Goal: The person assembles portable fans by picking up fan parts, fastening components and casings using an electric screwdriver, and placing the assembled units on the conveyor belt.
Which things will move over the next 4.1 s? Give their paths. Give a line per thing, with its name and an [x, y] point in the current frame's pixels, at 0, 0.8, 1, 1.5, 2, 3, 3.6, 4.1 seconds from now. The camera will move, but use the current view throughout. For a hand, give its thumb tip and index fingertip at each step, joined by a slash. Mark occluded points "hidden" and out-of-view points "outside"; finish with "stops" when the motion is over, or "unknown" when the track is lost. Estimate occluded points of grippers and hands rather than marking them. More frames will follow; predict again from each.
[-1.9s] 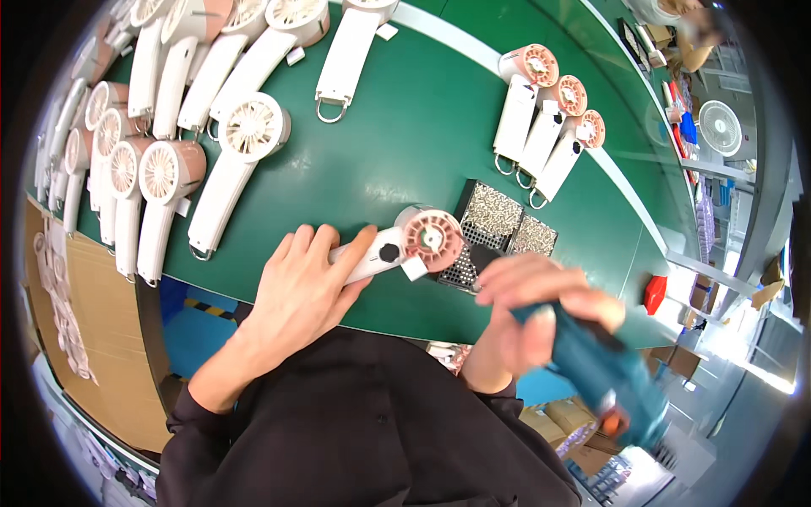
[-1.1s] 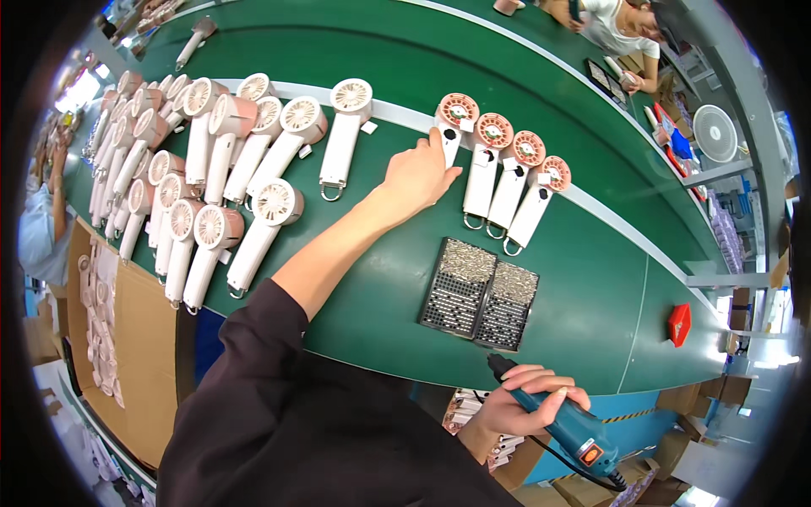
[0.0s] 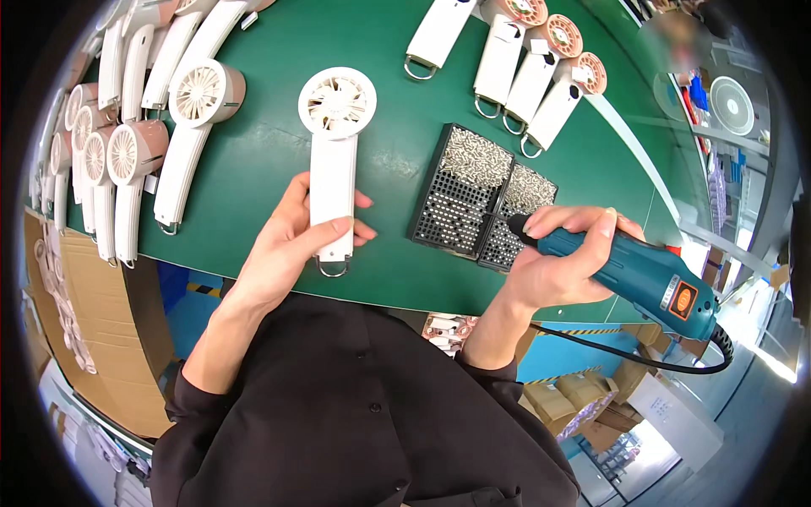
teal electric screwdriver: [621, 269] [614, 247] [612, 273] [528, 335] [500, 339] [505, 364] [610, 317] [609, 267]
white and pink handheld fan: [335, 158] [353, 133] [358, 133] [364, 135] [365, 127] [358, 132] [356, 139] [325, 136]
left hand: [345, 208]/[342, 178] [372, 184]/[363, 154] [384, 186]/[374, 156] [394, 190]/[379, 154] [394, 191]/[379, 155] [385, 189]/[373, 160] [369, 185]/[365, 169] [332, 180]/[318, 157]
right hand: [606, 214]/[622, 211] [591, 194]/[605, 195] [615, 226]/[625, 222] [534, 316]/[566, 262] [458, 306]/[490, 265] [426, 310]/[490, 291] [600, 272]/[614, 265] [594, 218]/[615, 215]

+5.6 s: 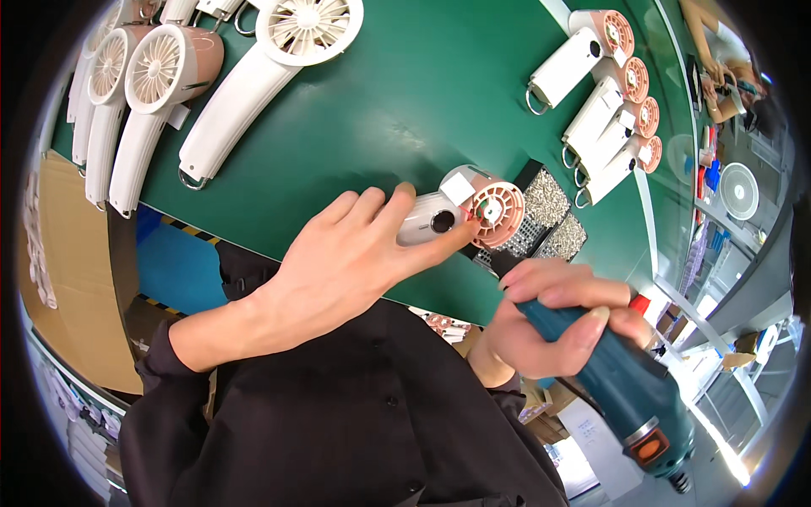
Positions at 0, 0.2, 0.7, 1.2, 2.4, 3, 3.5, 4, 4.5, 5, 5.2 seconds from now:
teal electric screwdriver: [602, 361] [583, 374] [612, 387] [606, 341] [581, 370] [607, 430] [617, 345] [628, 324] [620, 393] [619, 363] [612, 373]
white and pink handheld fan: [437, 218] [434, 220] [429, 208] [413, 203] [420, 234] [400, 222] [369, 212] [369, 211] [402, 222] [422, 232] [416, 242]
left hand: [390, 244]/[463, 218] [388, 244]/[463, 220] [382, 236]/[461, 212] [382, 228]/[455, 200] [369, 258]/[444, 231] [359, 255]/[443, 228] [374, 248]/[441, 222] [374, 251]/[445, 221] [375, 252]/[455, 232] [375, 258]/[447, 228] [380, 262]/[419, 214]
right hand: [603, 327]/[628, 302] [576, 333]/[594, 317] [631, 375]/[655, 356] [608, 296]/[619, 295] [588, 319]/[612, 295] [607, 407]/[654, 384] [630, 315]/[637, 313] [630, 284]/[639, 284] [643, 386]/[663, 371] [620, 315]/[644, 298] [596, 309]/[614, 301]

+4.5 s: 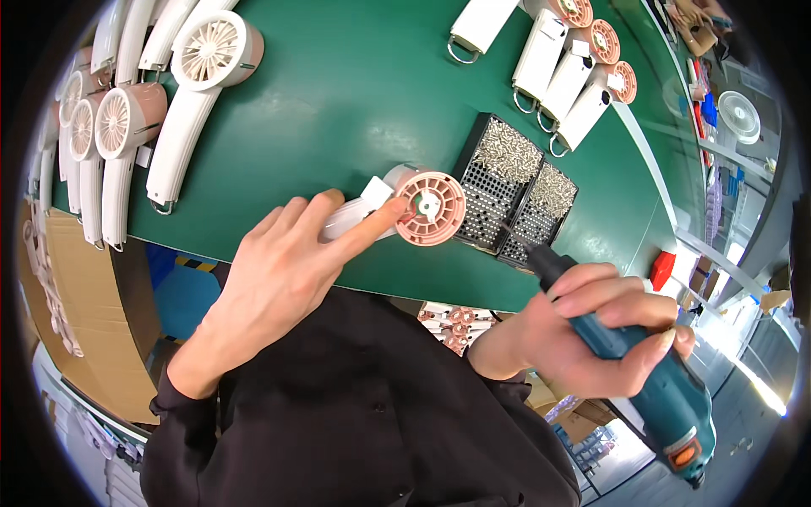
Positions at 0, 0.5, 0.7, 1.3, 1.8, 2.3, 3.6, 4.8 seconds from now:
teal electric screwdriver: [634, 361] [611, 316] [602, 331] [616, 399] [617, 377] [619, 347] [640, 273] [595, 348]
white and pink handheld fan: [374, 213] [382, 215] [378, 224] [351, 211] outside outside stops
white and pink handheld fan: hidden hidden hidden outside outside outside [331, 162] [391, 118]
left hand: [331, 242]/[400, 202] [335, 249]/[392, 201] [338, 251]/[360, 193] [333, 249]/[327, 188] outside outside [369, 222]/[357, 177] [421, 181]/[391, 128]
right hand: [664, 347]/[687, 321] [597, 248]/[628, 219] [560, 246]/[585, 231] [620, 404]/[666, 337] [645, 360]/[647, 343] [639, 331]/[640, 325] [643, 228]/[656, 221] [609, 335]/[634, 289]

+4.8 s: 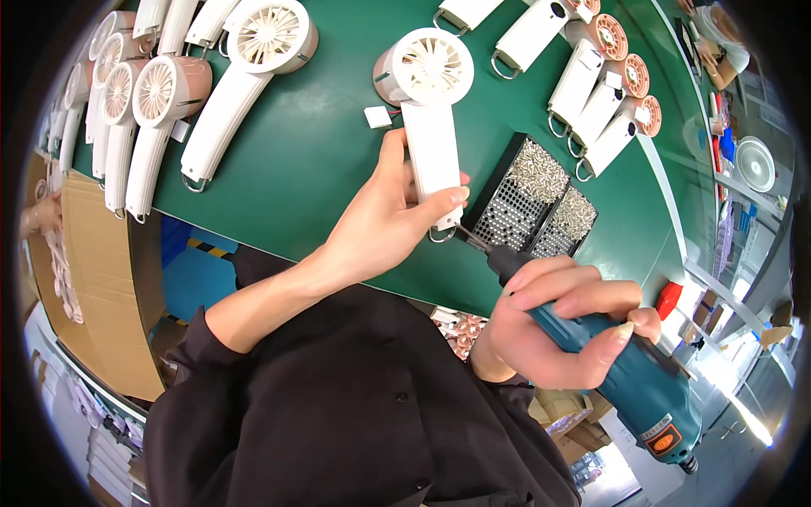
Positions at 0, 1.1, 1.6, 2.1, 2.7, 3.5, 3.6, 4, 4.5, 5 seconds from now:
teal electric screwdriver: [608, 361] [634, 349] [634, 284] [646, 361] [595, 339] [633, 316] [629, 306] [631, 297] [641, 359] [621, 330]
white and pink handheld fan: [431, 127] [422, 131] [364, 190] [406, 196] [415, 200] [406, 193] [405, 193] [405, 193] [411, 211] [418, 212]
left hand: [457, 192]/[431, 137] [432, 202]/[416, 148] [337, 222]/[329, 163] [367, 230]/[431, 192] [368, 234]/[433, 194] [363, 231]/[432, 190] [361, 229]/[429, 187] [366, 229]/[432, 187] [364, 246]/[430, 208] [368, 246]/[429, 209]
right hand: [622, 350]/[647, 310] [642, 308]/[668, 295] [616, 222]/[638, 224] [672, 337]/[690, 305] [565, 272]/[594, 242] [629, 266]/[653, 261] [624, 256]/[648, 254] [618, 242]/[640, 239] [674, 345]/[698, 311] [638, 283]/[668, 231]

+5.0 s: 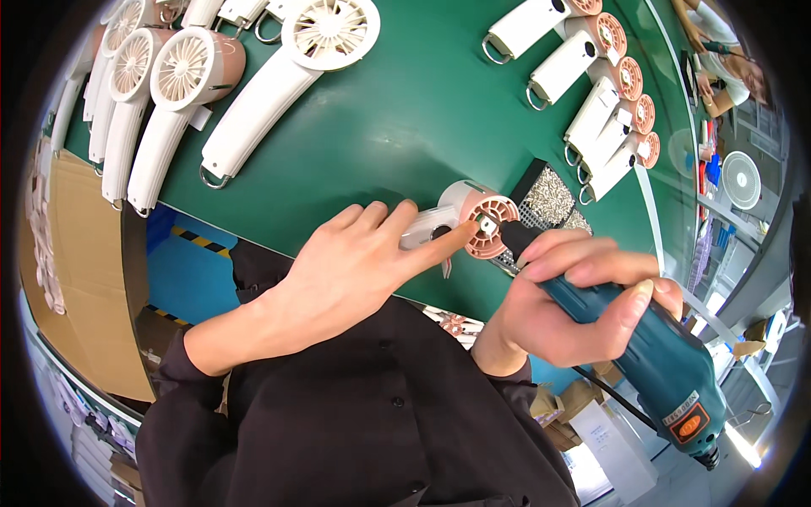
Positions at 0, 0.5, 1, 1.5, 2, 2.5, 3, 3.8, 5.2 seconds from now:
teal electric screwdriver: [634, 340] [618, 334] [647, 348] [635, 328] [635, 322] [635, 319] [635, 379] [595, 387] [641, 322]
left hand: [393, 254]/[457, 225] [397, 252]/[458, 220] [385, 250]/[465, 222] [389, 249]/[455, 219] [387, 251]/[454, 218] [387, 251]/[457, 218] [390, 248]/[467, 223] [411, 269]/[482, 228] [387, 254]/[462, 221]
right hand: [647, 308]/[670, 273] [583, 256]/[603, 242] [660, 327]/[675, 316] [640, 292]/[643, 290] [631, 278]/[639, 283] [633, 276]/[638, 281] [654, 373]/[675, 354] [594, 378]/[635, 345] [603, 273]/[629, 260]

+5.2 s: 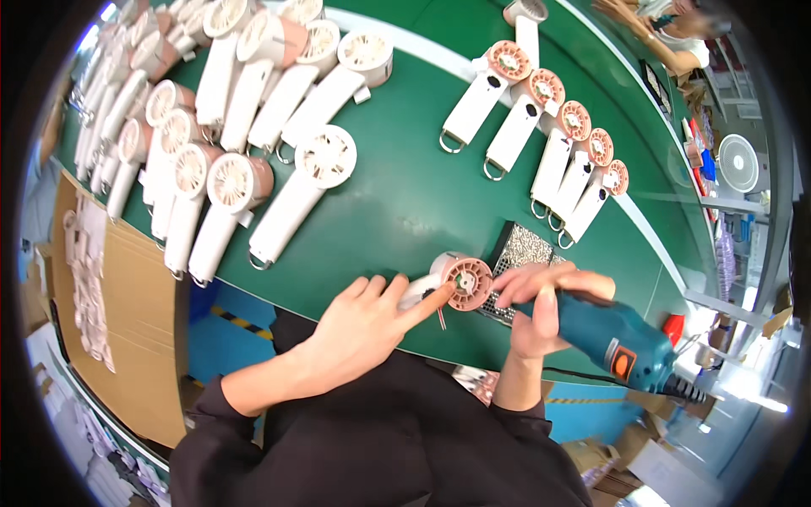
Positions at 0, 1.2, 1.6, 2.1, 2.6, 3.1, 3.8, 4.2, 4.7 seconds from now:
teal electric screwdriver: [596, 330] [628, 351] [631, 329] [636, 331] [632, 350] [618, 324] [571, 385] [555, 381] [557, 396]
white and pink handheld fan: [428, 288] [463, 80] [493, 56] [493, 56] [493, 56] hidden hidden hidden hidden
white and pink handheld fan: [526, 30] [526, 30] [535, 52] [586, 60] [407, 248] [425, 242] [449, 236] [452, 236] [461, 242]
left hand: [394, 317]/[447, 283] [451, 74]/[453, 31] [565, 76]/[532, 56] [621, 86]/[596, 80] [436, 298]/[427, 258] [452, 289]/[439, 258] [468, 285]/[453, 253] [468, 285]/[453, 253] [471, 291]/[457, 258]
right hand: [547, 297]/[572, 281] [638, 323]/[642, 326] [635, 298]/[636, 300] [639, 300]/[642, 302] [639, 320]/[650, 309] [613, 292]/[608, 291] [587, 387]/[603, 352] [554, 374]/[574, 348] [555, 392]/[592, 362]

